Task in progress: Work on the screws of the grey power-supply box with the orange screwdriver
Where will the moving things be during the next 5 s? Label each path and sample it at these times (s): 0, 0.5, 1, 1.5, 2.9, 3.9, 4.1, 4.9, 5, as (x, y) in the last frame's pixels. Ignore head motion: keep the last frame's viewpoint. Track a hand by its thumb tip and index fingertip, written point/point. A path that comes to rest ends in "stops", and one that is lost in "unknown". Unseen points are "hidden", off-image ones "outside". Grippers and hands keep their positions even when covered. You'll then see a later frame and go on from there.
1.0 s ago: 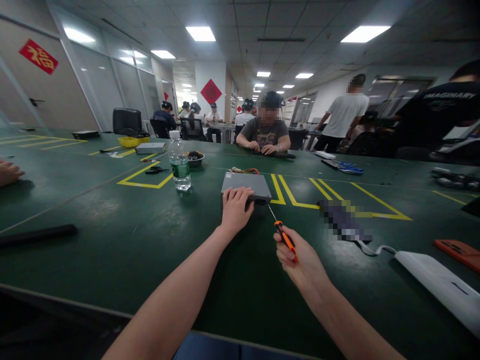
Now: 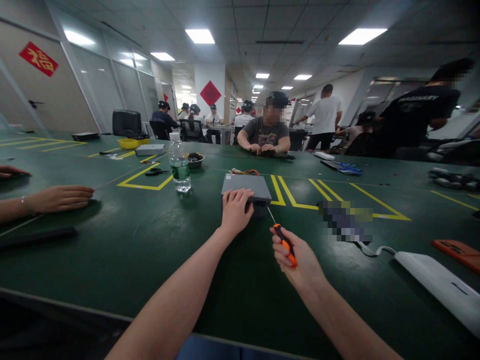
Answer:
orange and black screwdriver: (281, 233) (269, 232) (267, 229) (267, 225) (257, 227) stops
left hand: (251, 204)/(255, 196) (250, 203)/(254, 195) (252, 206)/(258, 195) (254, 208)/(258, 209) (251, 205)/(253, 196) stops
right hand: (278, 229)/(275, 231) (267, 226)/(267, 231) (262, 232)/(271, 225) (264, 254)/(258, 231) (260, 255)/(252, 240) (258, 257)/(248, 240) (256, 256)/(255, 241) (256, 259)/(247, 239) (255, 257)/(247, 239)

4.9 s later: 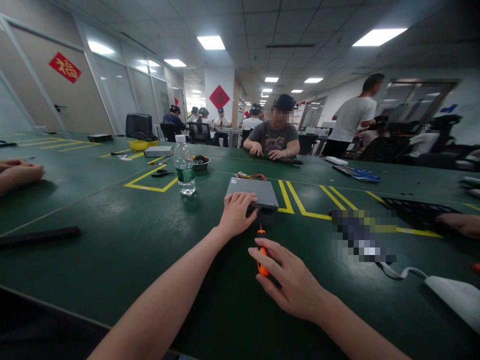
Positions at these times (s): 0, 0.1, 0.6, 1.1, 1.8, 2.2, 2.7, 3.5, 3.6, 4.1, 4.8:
right hand: (262, 275)/(252, 251) (261, 273)/(251, 252) (258, 272)/(248, 253) (259, 274)/(247, 255) (263, 270)/(257, 253) (261, 270)/(254, 252) (266, 255)/(256, 251) (259, 270)/(254, 266) (260, 273)/(250, 263) (259, 269)/(253, 256) (267, 268)/(254, 251)

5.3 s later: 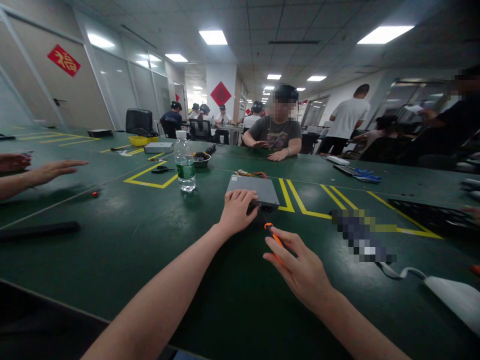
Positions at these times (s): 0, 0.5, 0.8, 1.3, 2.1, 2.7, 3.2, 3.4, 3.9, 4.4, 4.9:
orange and black screwdriver: (271, 231) (273, 230) (268, 234) (274, 236) (291, 235) (286, 238) (285, 240) (288, 239) (283, 233) (281, 238) (283, 237)
right hand: (272, 255)/(267, 242) (271, 249)/(271, 235) (266, 263)/(261, 249) (272, 247)/(275, 242) (291, 243)/(291, 240) (286, 247)/(282, 242) (284, 255)/(280, 240) (289, 253)/(286, 242) (287, 247)/(277, 238) (282, 249)/(280, 240) (282, 246)/(283, 240)

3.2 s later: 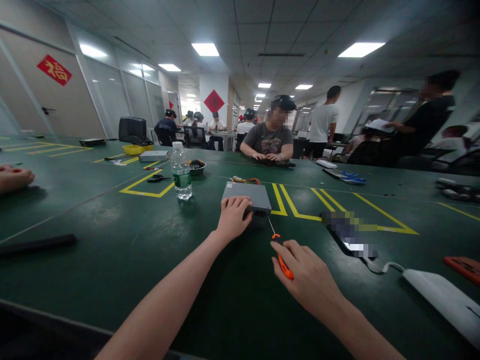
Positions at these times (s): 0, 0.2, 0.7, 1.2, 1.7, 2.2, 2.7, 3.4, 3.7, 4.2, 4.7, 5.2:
orange and black screwdriver: (278, 243) (281, 242) (276, 237) (275, 241) (276, 241) (275, 240) (278, 237) (283, 236) (280, 235) (285, 235) (286, 236) (275, 239)
right hand: (277, 258)/(274, 243) (282, 255)/(279, 245) (280, 250)/(271, 242) (276, 252)/(274, 243) (276, 249)/(276, 243) (274, 251)/(273, 243) (280, 247)/(279, 239) (282, 245)/(283, 238) (281, 245)/(280, 237) (284, 242)/(288, 236) (286, 243)/(289, 235) (277, 247)/(274, 242)

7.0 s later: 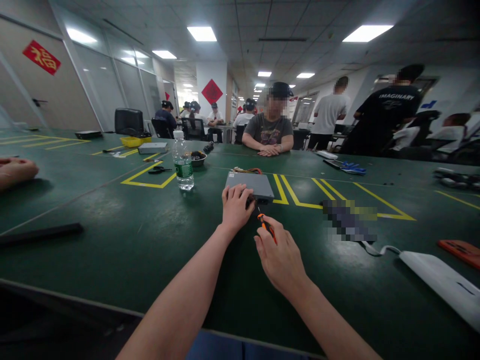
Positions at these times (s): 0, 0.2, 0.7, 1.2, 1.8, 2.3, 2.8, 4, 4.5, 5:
right hand: (259, 238)/(257, 230) (261, 238)/(252, 231) (258, 237)/(253, 231) (262, 234)/(259, 228) (264, 235)/(262, 227) (256, 239)/(251, 231) (261, 236)/(254, 230) (262, 237)/(254, 229) (263, 234)/(258, 228) (266, 232)/(265, 225)

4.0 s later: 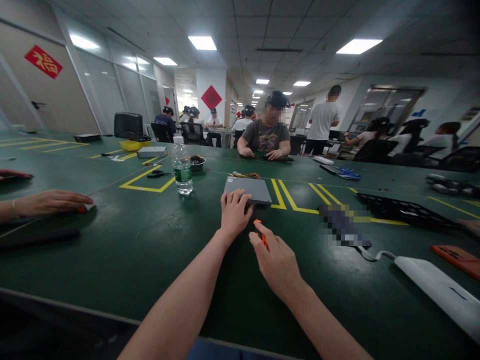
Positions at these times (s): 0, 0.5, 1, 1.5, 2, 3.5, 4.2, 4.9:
orange and black screwdriver: (259, 227) (262, 223) (265, 222) (268, 223) (282, 225) (275, 226) (273, 227) (282, 227)
right hand: (260, 242)/(252, 235) (262, 239)/(256, 234) (264, 237)/(264, 230) (270, 237)/(268, 231) (284, 237)/(280, 232) (274, 240)/(271, 232) (272, 243)/(265, 234) (281, 236)/(282, 230)

